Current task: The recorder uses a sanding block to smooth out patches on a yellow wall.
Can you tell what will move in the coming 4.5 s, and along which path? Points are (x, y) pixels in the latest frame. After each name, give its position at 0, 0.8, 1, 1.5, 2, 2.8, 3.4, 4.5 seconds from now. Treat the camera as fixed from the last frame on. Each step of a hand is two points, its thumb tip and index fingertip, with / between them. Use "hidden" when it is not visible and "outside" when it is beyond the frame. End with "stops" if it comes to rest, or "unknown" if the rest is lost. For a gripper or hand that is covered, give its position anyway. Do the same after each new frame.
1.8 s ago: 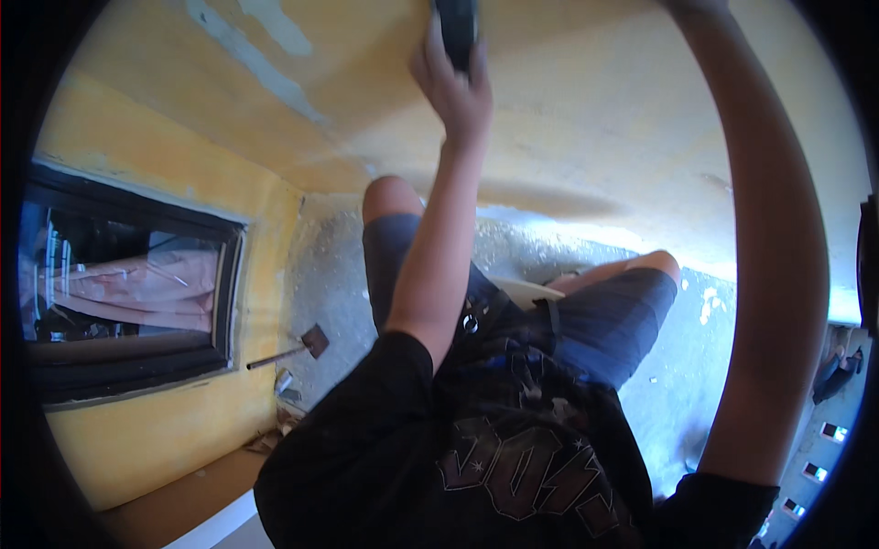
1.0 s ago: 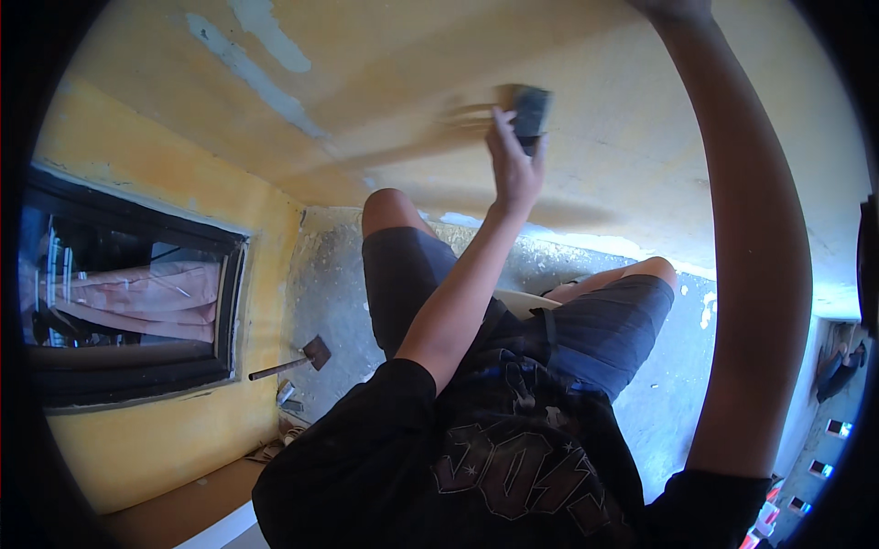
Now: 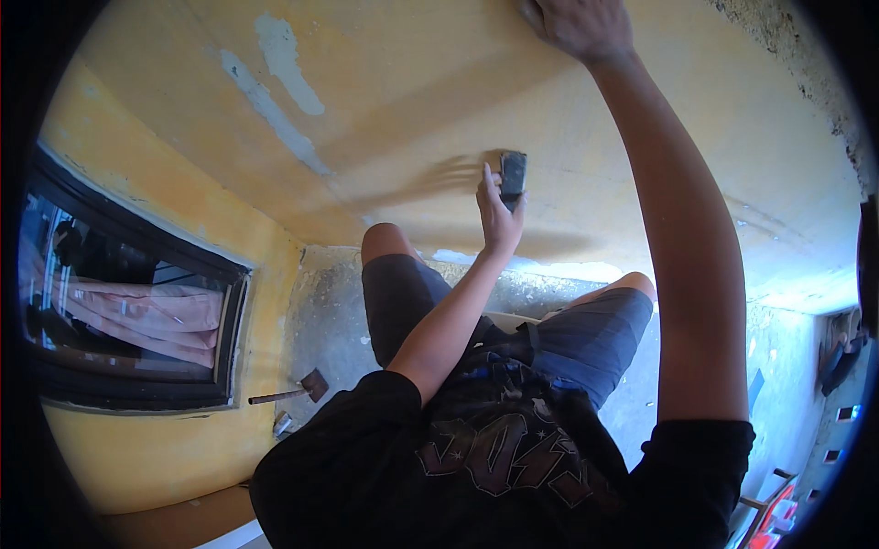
dark sanding block: (512, 177) (497, 187) (508, 192) (522, 165) (525, 147) (526, 145) (522, 153) (558, 15)
left hand: (523, 194)/(481, 165) (508, 204)/(469, 175) (515, 210)/(492, 190) (516, 215)/(489, 166) (399, 34)/(390, 6) unknown
right hand: outside (520, 189)/(541, 173) (501, 195)/(531, 185) (508, 168)/(535, 156) (511, 153)/(540, 150) (516, 141)/(543, 144) (511, 145)/(537, 146) (538, 20)/(581, 20)

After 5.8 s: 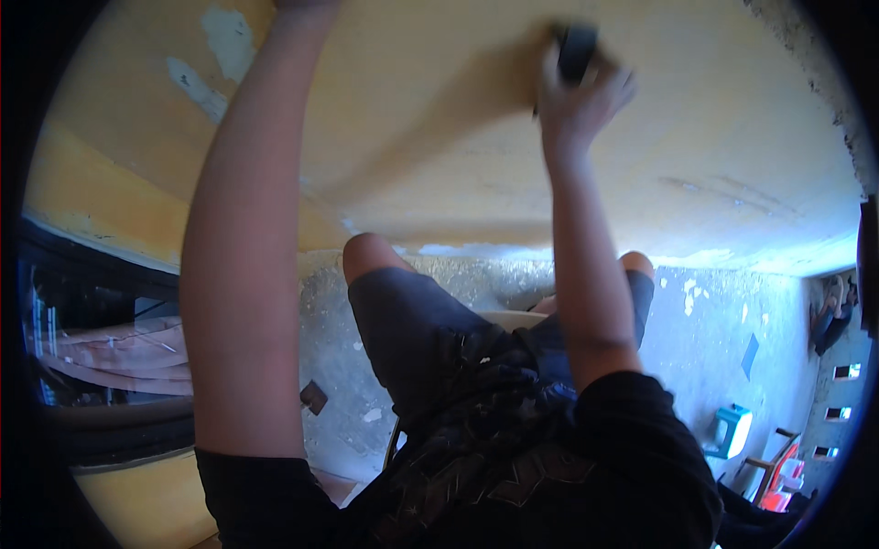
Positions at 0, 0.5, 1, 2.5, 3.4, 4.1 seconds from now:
dark sanding block: (574, 55) (565, 114) (555, 111) outside (532, 74) (497, 126)
right hand: (550, 45)/(592, 46) (537, 90)/(577, 90) (545, 84)/(581, 82) outside (505, 77)/(530, 60) (476, 118)/(516, 102)

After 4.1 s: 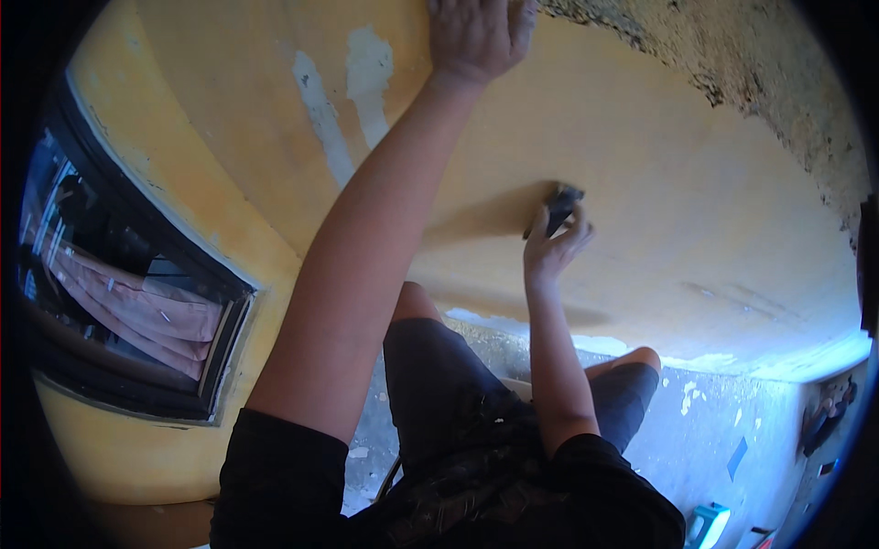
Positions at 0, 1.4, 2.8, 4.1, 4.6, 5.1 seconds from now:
dark sanding block: (559, 209) (580, 222) (591, 139) (540, 112) (532, 93) (517, 193)
left hand: outside (500, 257)/(482, 229) (442, 219)/(424, 203) unknown
right hand: (542, 197)/(580, 191) (567, 219)/(604, 213) (572, 134)/(620, 118) (522, 112)/(558, 87) (510, 90)/(550, 67) (505, 198)/(526, 176)

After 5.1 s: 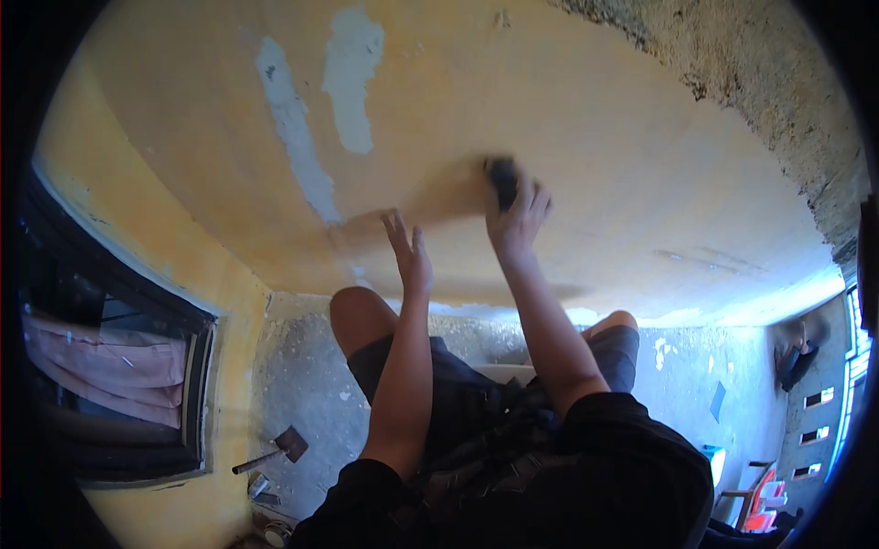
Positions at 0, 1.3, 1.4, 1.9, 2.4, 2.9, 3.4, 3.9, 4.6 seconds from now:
dark sanding block: (504, 184) (651, 155) (684, 119) (697, 123) (639, 171) (673, 156) (678, 159) (658, 187) (714, 145)
right hand: (491, 190)/(513, 167) (633, 149)/(673, 151) (668, 111)/(705, 119) (675, 120)/(707, 128) (621, 165)/(659, 170) (651, 153)/(688, 161) (661, 151)/(697, 162) (641, 184)/(676, 189) (697, 141)/(730, 151)

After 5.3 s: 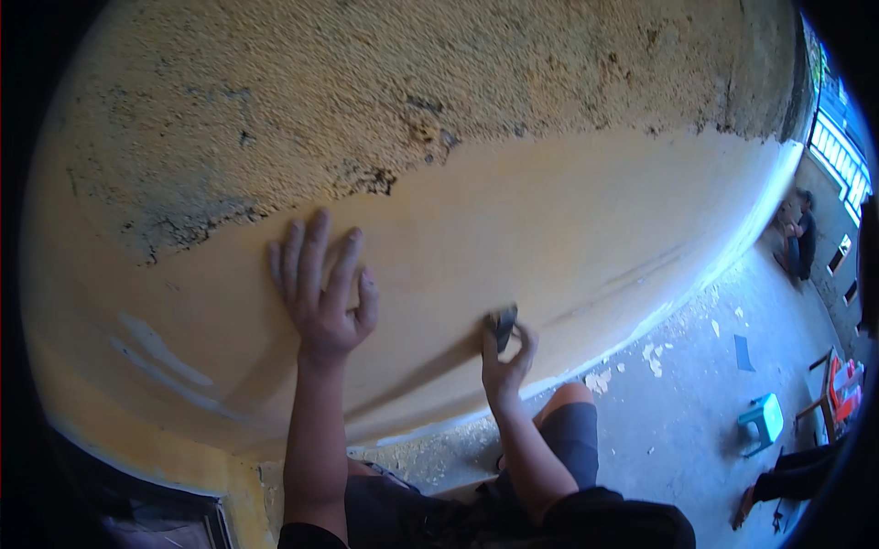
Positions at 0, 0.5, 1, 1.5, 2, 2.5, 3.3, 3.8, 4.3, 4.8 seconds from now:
dark sanding block: (503, 327) (496, 328) (509, 240) (542, 188) (534, 236) (523, 279) (520, 236) (526, 200) (562, 206) (555, 202)
left hand: (362, 272)/(352, 231) (374, 272)/(361, 236) (368, 286)/(357, 249) (368, 294)/(354, 258) (359, 298)/(343, 264) (357, 293)/(337, 263) (344, 288)/(286, 268) (359, 297)/(313, 278) (412, 340)/(364, 318) unknown
right hand: (487, 334)/(515, 322) (481, 335)/(513, 324) (487, 247)/(540, 233) (516, 206)/(574, 187) (513, 244)/(563, 227) (503, 285)/(542, 270) (507, 262)/(534, 241) (501, 224)/(535, 187) (542, 223)/(573, 196) (535, 219)/(567, 193)

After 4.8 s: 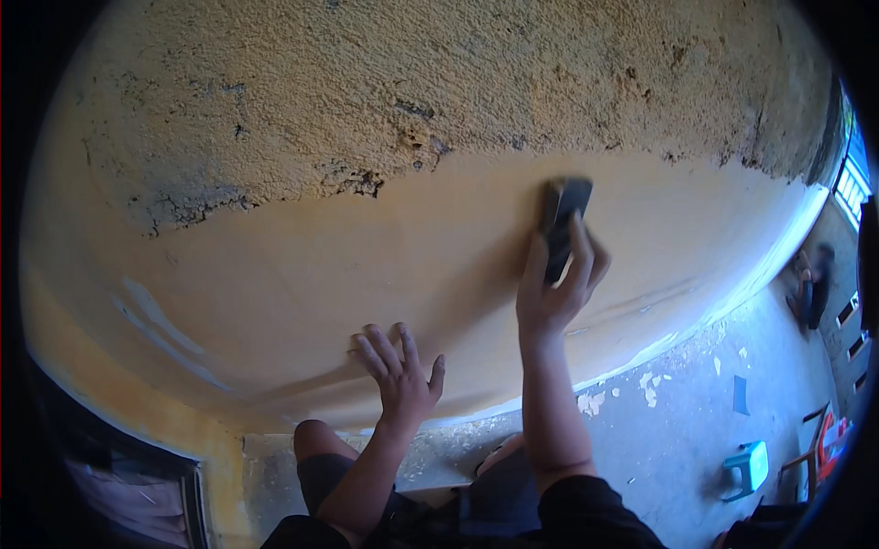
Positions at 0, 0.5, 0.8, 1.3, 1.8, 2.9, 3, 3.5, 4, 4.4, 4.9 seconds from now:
dark sanding block: (563, 225) (548, 227) (490, 287) (510, 299) (555, 279) (560, 285) (565, 276) (528, 295) (525, 284) (557, 258) (609, 214)
right hand: (541, 239)/(577, 217) (523, 246)/(552, 221) (478, 304)/(498, 281) (492, 311)/(519, 299) (534, 291)/(560, 274) (543, 294)/(566, 280) (543, 287)/(567, 273) (512, 305)/(530, 293) (504, 294)/(530, 279) (526, 275)/(558, 259) (577, 241)/(610, 224)

